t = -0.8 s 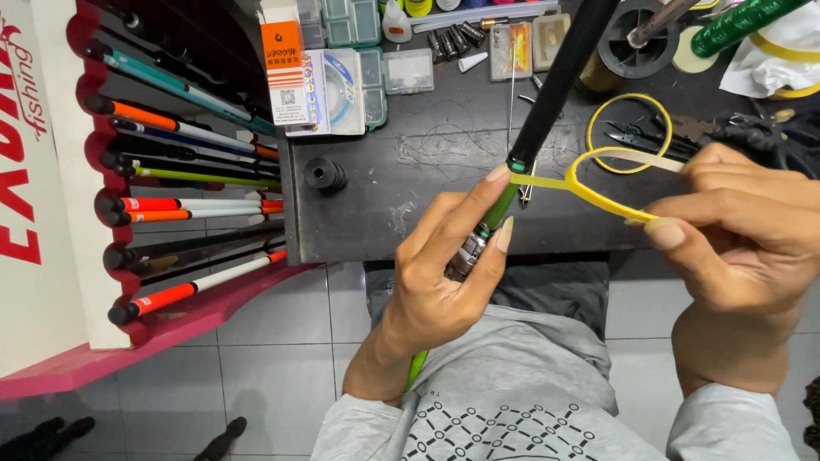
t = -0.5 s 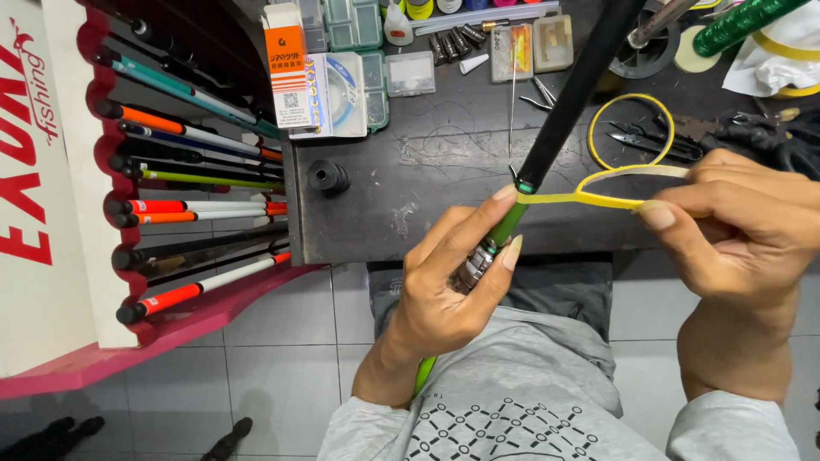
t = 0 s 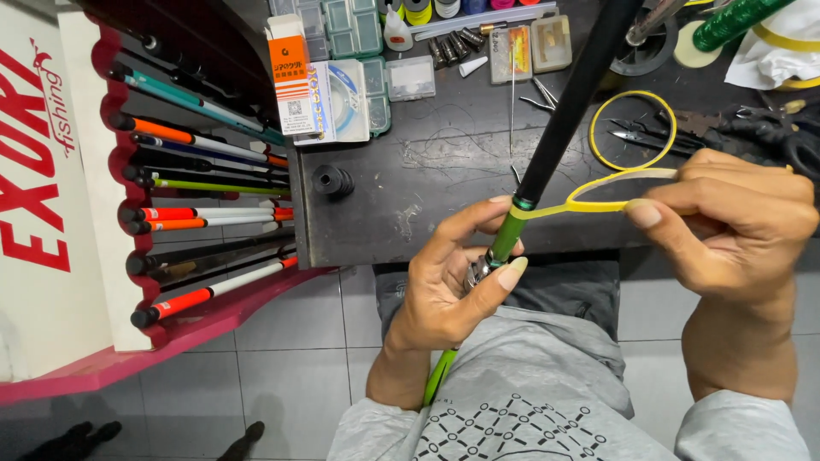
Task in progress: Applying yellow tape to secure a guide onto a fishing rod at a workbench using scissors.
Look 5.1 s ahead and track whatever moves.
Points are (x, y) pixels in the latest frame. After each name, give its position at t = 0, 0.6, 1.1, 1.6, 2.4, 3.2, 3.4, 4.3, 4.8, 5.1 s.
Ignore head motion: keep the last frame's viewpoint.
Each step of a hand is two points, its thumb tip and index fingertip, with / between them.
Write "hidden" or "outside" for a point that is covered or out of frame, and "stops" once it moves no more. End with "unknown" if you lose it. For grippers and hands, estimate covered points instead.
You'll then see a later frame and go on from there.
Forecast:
black and green fishing rod: (523, 202) (521, 207) (510, 210) (516, 218) (504, 203) (517, 212) (510, 207) (517, 221) (535, 248) (519, 218)
thin yellow tape roll: (628, 191) (615, 203) (605, 205) (596, 205) (600, 200) (595, 207) (596, 216) (596, 211) (585, 214) (586, 219)
left hand: (515, 272)/(502, 208) (516, 263)/(512, 236) (514, 248)/(501, 232) (505, 252)/(526, 247) (509, 240)/(502, 225) (524, 258)/(525, 235) (520, 248)/(506, 230) (516, 256)/(527, 245) (518, 276)/(550, 282) (505, 222)/(526, 266)
right hand: (631, 199)/(648, 215) (624, 220)/(638, 234) (609, 220)/(625, 238) (601, 219)/(618, 238) (605, 209)/(621, 232) (596, 218)/(618, 242) (597, 231)/(618, 256) (589, 204)/(590, 205) (573, 215)/(578, 211) (580, 237)/(579, 209)

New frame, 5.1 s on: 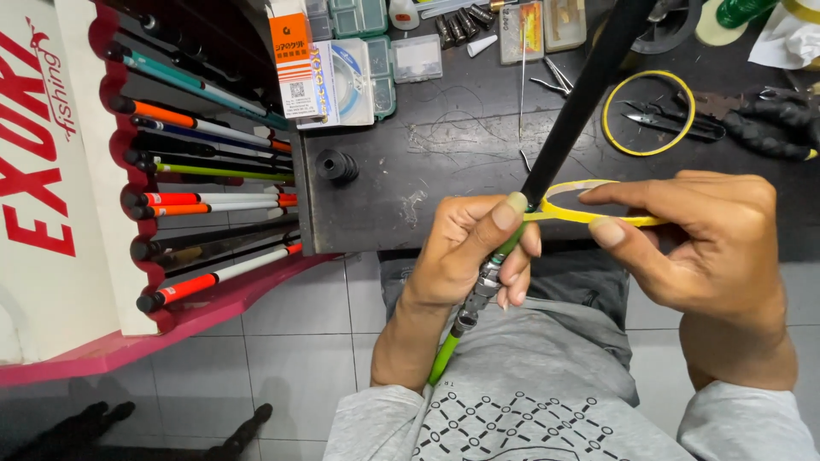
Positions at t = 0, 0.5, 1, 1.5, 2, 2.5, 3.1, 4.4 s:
black and green fishing rod: (529, 202) (510, 207) (471, 224) (433, 245) (436, 249) (444, 246) (441, 236) (453, 226)
thin yellow tape roll: (598, 204) (594, 213) (533, 218) (483, 232) (488, 240) (495, 242) (493, 227) (500, 221)
black thread snips: (670, 127) (670, 127) (670, 127) (670, 127) (670, 127) (670, 127) (670, 127) (724, 126)
left hand: (514, 206)/(535, 252) (517, 223)/(527, 228) (500, 236)/(497, 231) (467, 254)/(467, 247) (471, 255)/(469, 248) (481, 253)/(474, 253) (474, 240)/(469, 243) (485, 232)/(481, 236)
right hand: (592, 223)/(591, 194) (598, 253)/(584, 209) (647, 213)/(584, 195) (548, 349)/(527, 432) (690, 438)/outside (787, 457)/(706, 417) (691, 134)/(700, 109) (744, 152)/(741, 121)

